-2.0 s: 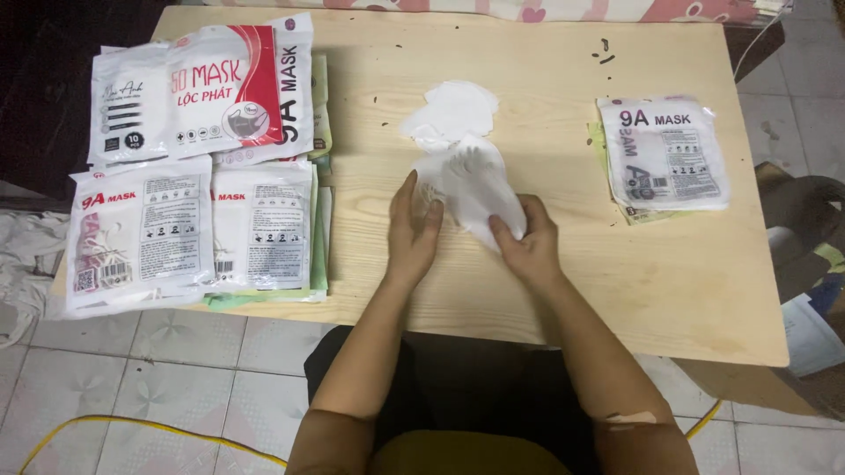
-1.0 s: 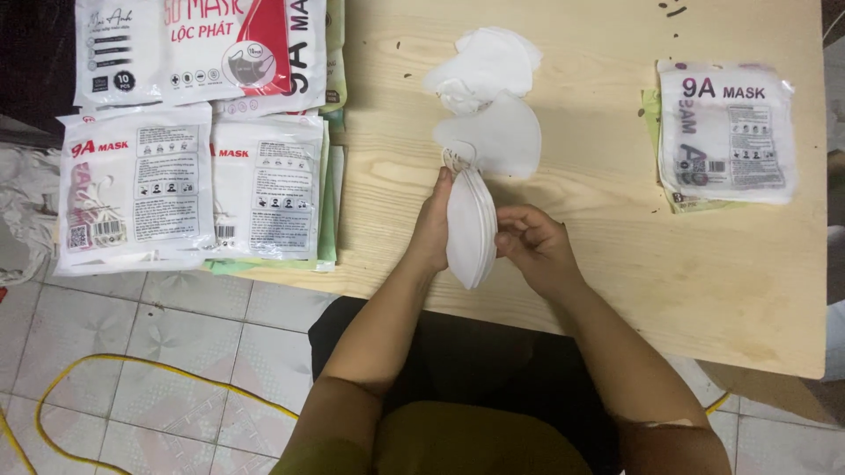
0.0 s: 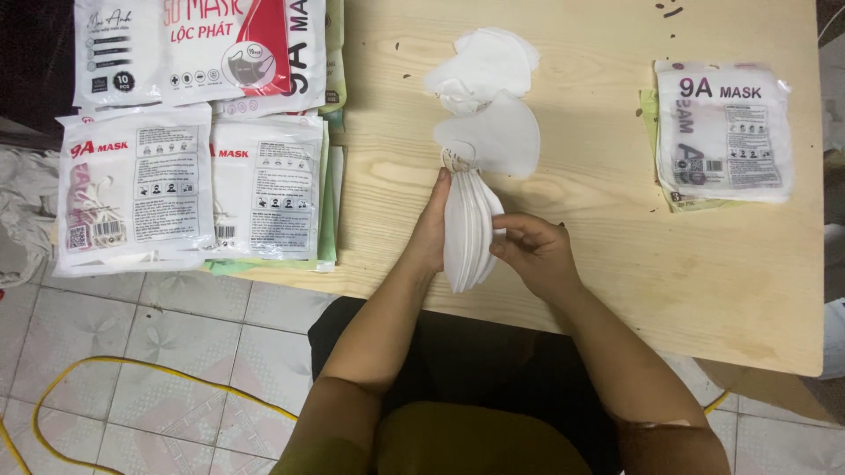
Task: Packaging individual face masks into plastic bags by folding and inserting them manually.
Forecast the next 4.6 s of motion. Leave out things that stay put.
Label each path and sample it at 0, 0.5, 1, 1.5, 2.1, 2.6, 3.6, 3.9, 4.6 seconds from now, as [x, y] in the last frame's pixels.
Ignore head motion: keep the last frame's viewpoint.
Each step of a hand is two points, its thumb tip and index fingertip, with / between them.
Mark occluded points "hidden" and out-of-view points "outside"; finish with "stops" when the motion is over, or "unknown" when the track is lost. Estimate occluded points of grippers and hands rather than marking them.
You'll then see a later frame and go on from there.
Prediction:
right hand: [492, 245]/[491, 221] [497, 240]/[495, 226] [506, 236]/[502, 212] [497, 238]/[495, 203] [495, 240]/[491, 211] [489, 244]/[491, 212] [499, 235]/[498, 199] [494, 241]/[493, 209] [493, 240]/[493, 211]

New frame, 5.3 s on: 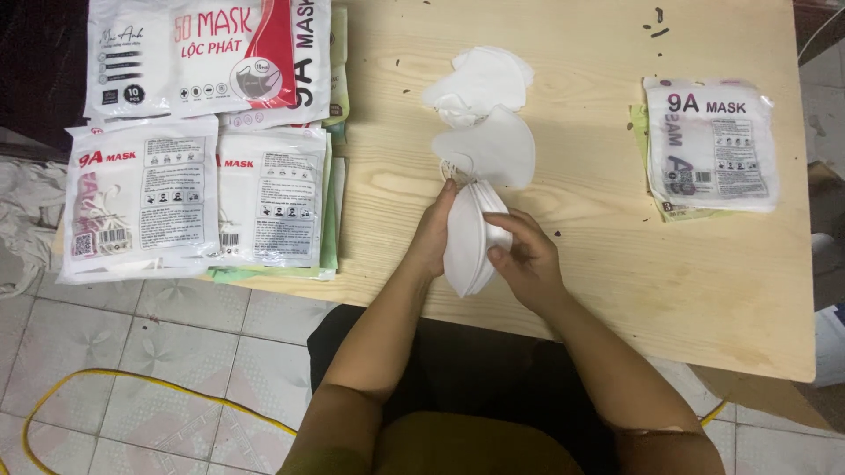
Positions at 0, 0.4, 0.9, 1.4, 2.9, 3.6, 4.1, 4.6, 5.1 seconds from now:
stack of white folded face masks: [475, 236] [473, 233] [509, 183] [503, 195] [422, 158] [402, 154] [503, 184] [562, 188] [597, 192]
purple-lettered 9A MASK plastic bag: [710, 144] [710, 144] [710, 144] [710, 144] [721, 157] [536, 233] [535, 241] [535, 241] [502, 247]
left hand: [454, 180]/[481, 187] [465, 181]/[468, 195] [485, 212]/[489, 222] [484, 228]/[487, 212] [446, 194]/[442, 185] [433, 193]/[433, 182] [502, 220]/[475, 192] [520, 238]/[493, 194] [440, 272]/[461, 250]
right hand: [492, 245]/[490, 215] [502, 240]/[519, 192] [553, 203]/[567, 188] [515, 224]/[534, 183] [675, 198]/[689, 198] [503, 202]/[514, 164] [519, 218]/[523, 219] [591, 206]/[601, 182] [619, 208]/[628, 188]

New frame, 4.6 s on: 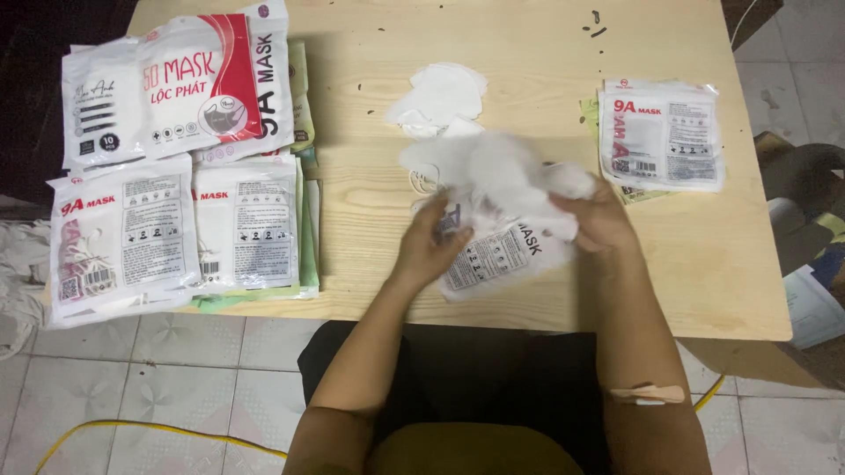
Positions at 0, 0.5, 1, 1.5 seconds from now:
stack of white folded face masks: [518, 185] [553, 185] [555, 192] [554, 218]
purple-lettered 9A MASK plastic bag: [499, 237] [471, 247] [435, 255] [413, 254]
left hand: [483, 236]/[456, 198] [417, 279]/[435, 256] [504, 253]/[476, 212] [451, 261]/[449, 239]
right hand: [547, 198]/[552, 175] [576, 198]/[581, 178] [579, 207]/[582, 185] [579, 225]/[577, 205]

